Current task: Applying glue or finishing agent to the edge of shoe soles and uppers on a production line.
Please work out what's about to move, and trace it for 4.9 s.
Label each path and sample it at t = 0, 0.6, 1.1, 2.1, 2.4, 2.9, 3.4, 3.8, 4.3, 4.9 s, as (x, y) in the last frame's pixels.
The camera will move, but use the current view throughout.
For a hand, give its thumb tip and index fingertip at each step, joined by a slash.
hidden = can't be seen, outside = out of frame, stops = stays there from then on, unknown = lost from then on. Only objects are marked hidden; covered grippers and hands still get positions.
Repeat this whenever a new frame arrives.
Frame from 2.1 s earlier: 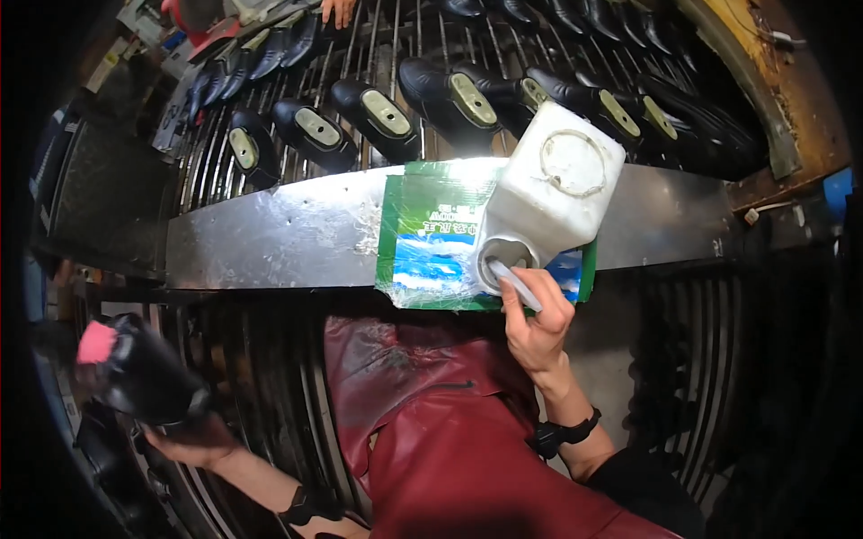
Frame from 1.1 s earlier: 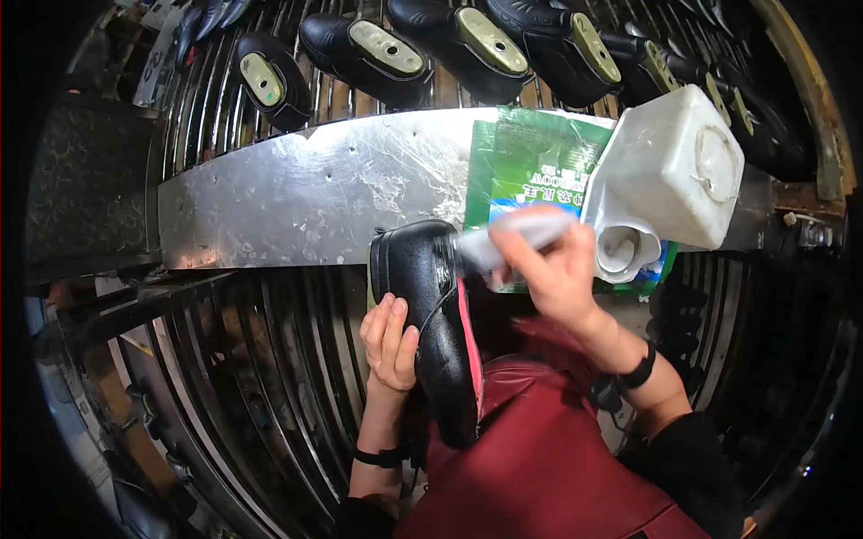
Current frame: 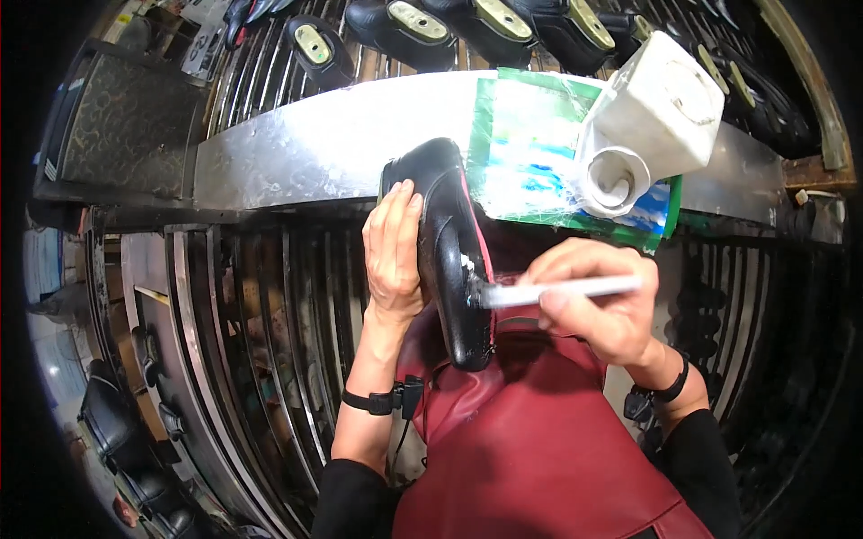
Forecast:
white-handled glue brush: (556, 290) (572, 209) (641, 189) (570, 284) (555, 364) (585, 328) (620, 110) (528, 203) (603, 164) (603, 182)
black shoe upper on a last: (442, 249) (434, 174) (380, 124) (463, 239) (450, 226) (436, 208) (436, 176) (392, 181) (295, 65) (311, 48)
left hand: (428, 231)/(414, 192) (424, 178)/(399, 107) (383, 194)/(360, 133) (413, 271)/(437, 222) (404, 238)/(430, 211) (372, 186)/(419, 173) (394, 197)/(411, 184) (329, 201)/(358, 180) (291, 39)/(267, 49) unknown
right hand: (550, 298)/(541, 290) (559, 236)/(555, 190) (638, 183)/(633, 179) (569, 279)/(565, 278) (543, 370)/(546, 351) (571, 350)/(570, 321) (600, 128)/(571, 85) (560, 175)/(535, 189) (631, 154)/(610, 162) (637, 173)/(613, 168)

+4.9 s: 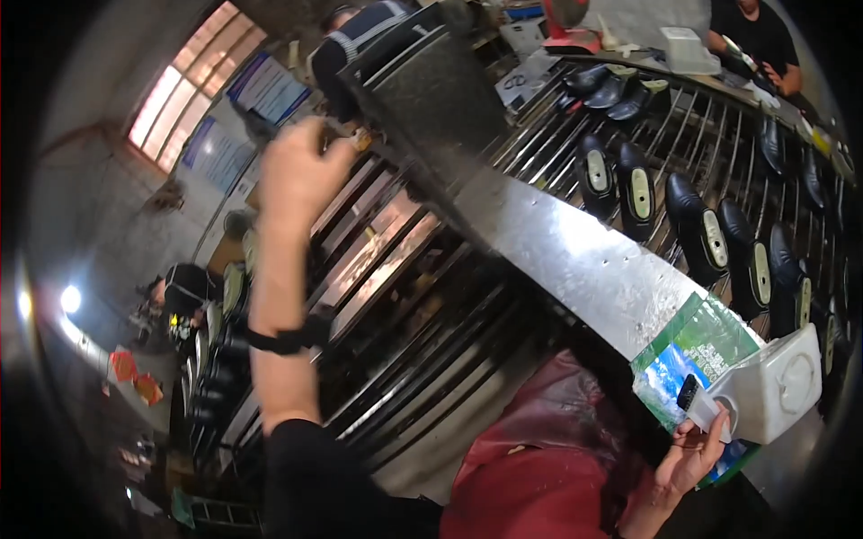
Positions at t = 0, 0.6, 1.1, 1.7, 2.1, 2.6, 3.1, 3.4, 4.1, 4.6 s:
white-handled glue brush: (704, 408) (716, 438) (705, 427) (667, 351) (659, 370) (564, 486) (610, 474) (671, 408) (714, 431) (716, 413)
black shoe upper on a last: hidden (296, 271) (572, 380) (587, 378) (587, 378) (586, 384) (596, 383) (622, 344) (613, 317) (614, 392)
left hand: (352, 140)/(329, 128) (267, 267)/(274, 260) (553, 357)/(547, 337) (576, 375)/(580, 368) (579, 372)/(583, 365) (584, 367)/(593, 354) (596, 362)/(611, 330) (610, 326)/(632, 289) (573, 343)/(588, 303) (563, 407)/(590, 370)
right hand: (726, 415)/(717, 403) (713, 433)/(720, 428) (722, 424)/(710, 421) (661, 341)/(661, 343) (657, 364)/(656, 364) (565, 484)/(567, 469) (592, 476)/(607, 461) (656, 420)/(668, 396) (717, 424)/(717, 421) (734, 411)/(728, 409)

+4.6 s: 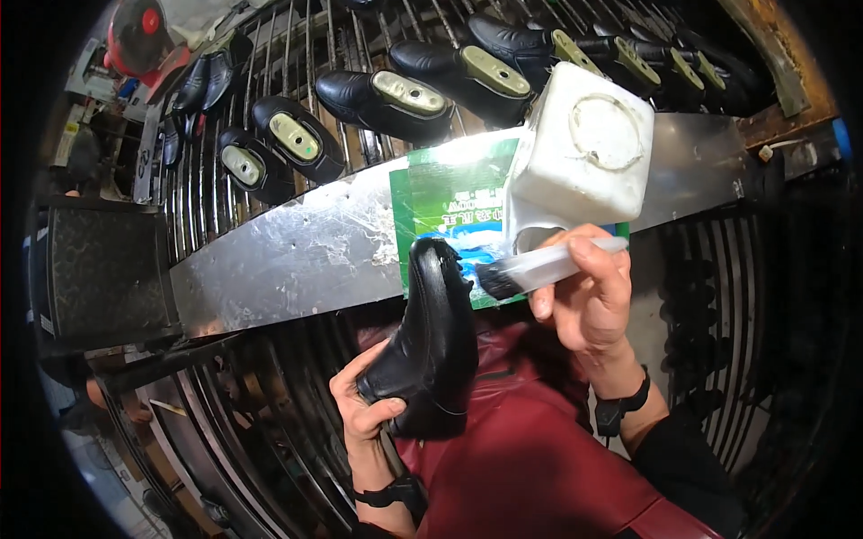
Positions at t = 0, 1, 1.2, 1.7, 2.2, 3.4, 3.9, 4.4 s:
white-handled glue brush: (550, 264) (495, 463) (499, 471) (496, 305) (463, 299) (541, 294) (556, 270) (534, 287)
black shoe upper on a last: (425, 344) (383, 334) (382, 331) (371, 317) (284, 314) (233, 180) stops
black shoe upper on a last: hidden hidden hidden hidden hidden hidden outside (397, 363)
left hand: (402, 403)/(388, 341) (332, 346)/(368, 329) (323, 341)/(356, 320) (366, 342)/(379, 306) (250, 323)/(260, 300) unknown
right hand: (570, 241)/(559, 246) (481, 470)/(477, 457) (490, 477)/(472, 472) (494, 328)/(432, 301) (476, 283)/(463, 292) (549, 290)/(539, 280) (548, 269)/(558, 257) (545, 268)/(531, 271)

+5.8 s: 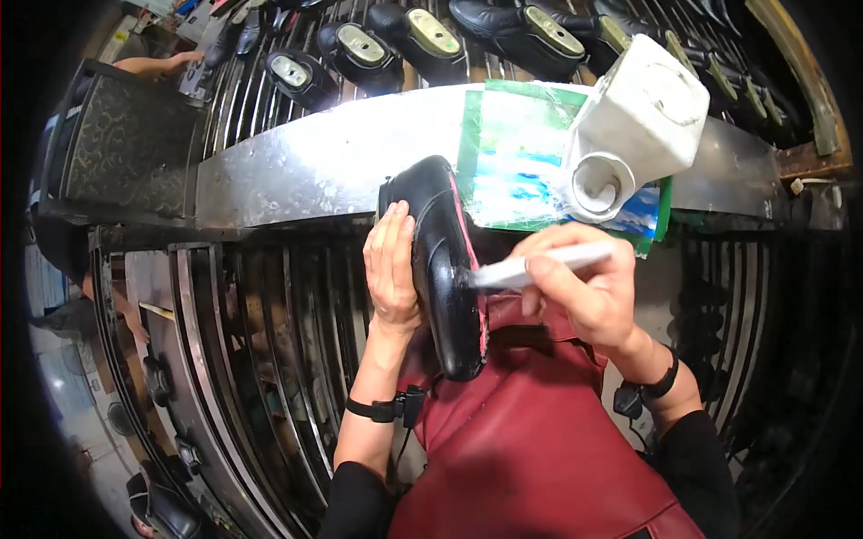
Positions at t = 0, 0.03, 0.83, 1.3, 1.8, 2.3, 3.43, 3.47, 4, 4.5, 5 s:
white-handled glue brush: (533, 267) (534, 279) (532, 136) (628, 202) (606, 173) (551, 340) (579, 324) (586, 318) (599, 277) (553, 56) (550, 305)
black shoe upper on a last: (438, 263) (438, 265) (403, 129) (412, 171) (473, 245) (462, 234) (427, 215) (427, 214) (411, 205) (446, 201) (392, 268)
left hand: (421, 250)/(407, 216) (422, 249)/(407, 213) (419, 202)/(397, 124) (387, 253)/(370, 195) (435, 313)/(426, 249) (403, 257)/(429, 225) (370, 198)/(412, 176) (368, 197)/(411, 175) (441, 212)/(425, 187) (396, 216)/(408, 183) (358, 302)/(380, 236)
right hand: (538, 282)/(525, 277) (536, 281)/(524, 278) (524, 163)/(507, 125) (623, 195)/(619, 191) (633, 157)/(613, 162) (538, 343)/(539, 333) (567, 361)/(558, 313) (561, 359)/(552, 304) (589, 331)/(512, 290) (554, 64)/(541, 60) (563, 286)/(558, 296)

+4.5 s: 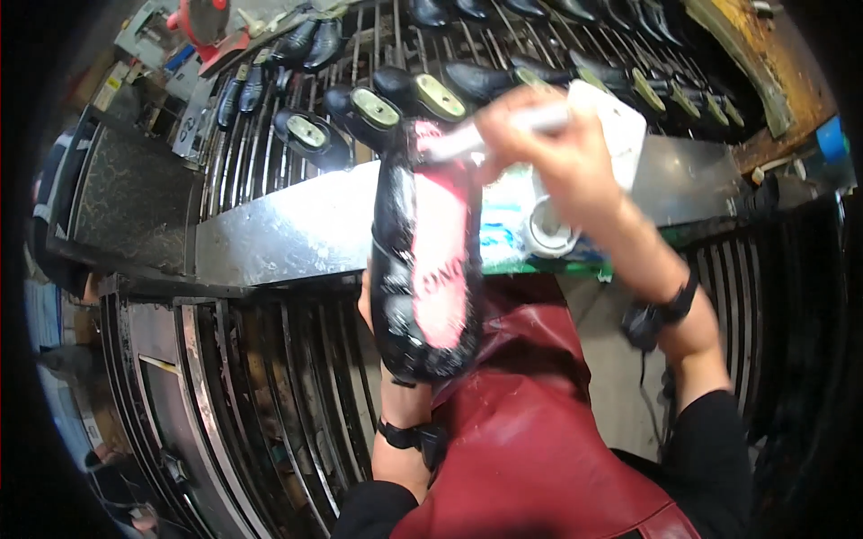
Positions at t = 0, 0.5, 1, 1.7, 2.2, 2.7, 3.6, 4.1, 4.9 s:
white-handled glue brush: (492, 132) (510, 323) (565, 233) hidden hidden hidden hidden hidden hidden
black shoe upper on a last: (426, 253) (391, 299) (399, 294) (262, 153) hidden hidden (304, 128) stops
black rubber sole: hidden hidden hidden hidden hidden hidden (809, 329) (702, 135) (716, 42)
black rubber sole: hidden hidden hidden hidden hidden hidden (792, 373) (712, 180) (724, 82)
left hand: (387, 270)/(395, 241) (361, 337)/(375, 285) (387, 345)/(363, 287) (279, 150)/(259, 167) (714, 277)/(708, 257) (753, 435)/(747, 429) (766, 358)/(750, 319) (671, 217)/(650, 196) (713, 95)/(706, 96)
right hand: (492, 139)/(485, 136) (517, 306)/(516, 316) (559, 231)/(559, 227) (649, 311)/(684, 285) (597, 496)/(586, 500) (715, 488)/(710, 489) (761, 419)/(758, 406) (705, 214)/(704, 221) (732, 108)/(741, 109)

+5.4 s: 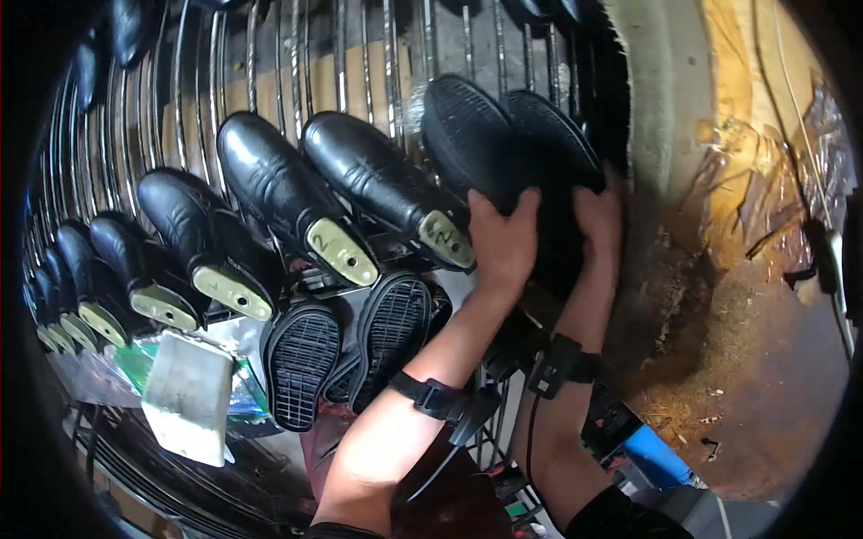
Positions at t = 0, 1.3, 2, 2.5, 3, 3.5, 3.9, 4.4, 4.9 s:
black rubber sole: (479, 148) (536, 173) (536, 173) (536, 173) (536, 173) (536, 173) (536, 173) (536, 173) hidden
black rubber sole: (556, 151) (579, 154) (579, 154) (579, 154) (579, 154) (579, 154) (579, 154) (579, 154) hidden
black rubber sole: (391, 337) (426, 334) (471, 340) (419, 178) (439, 185) (427, 199) (427, 199) (427, 199) hidden
black rubber sole: (302, 364) (302, 364) (302, 364) (319, 366) (342, 178) (349, 171) stops
black rubber sole: hidden hidden hidden (286, 361) (286, 361) (286, 361) (284, 442) (161, 236) (182, 239)
black rubber sole: (351, 375) (351, 375) (351, 375) (351, 375) (351, 375) (351, 375) (395, 373) (230, 203) (265, 199)
left hand: (525, 188)/(497, 182) (349, 261)/(278, 223) (368, 235)/(275, 206) (336, 416)/(265, 384) (342, 171)/(304, 200) (302, 387)/(253, 356) (325, 461)/(275, 437) (162, 234)/(165, 233) (231, 267)/(237, 262)
right hand: (573, 182)/(599, 164) (389, 391)/(428, 366) (440, 393)/(483, 360) (441, 249)/(484, 180) (450, 248)/(490, 171) (382, 366)/(395, 362) (386, 400)/(388, 385) (250, 290)/(295, 221) (358, 422)/(385, 382)

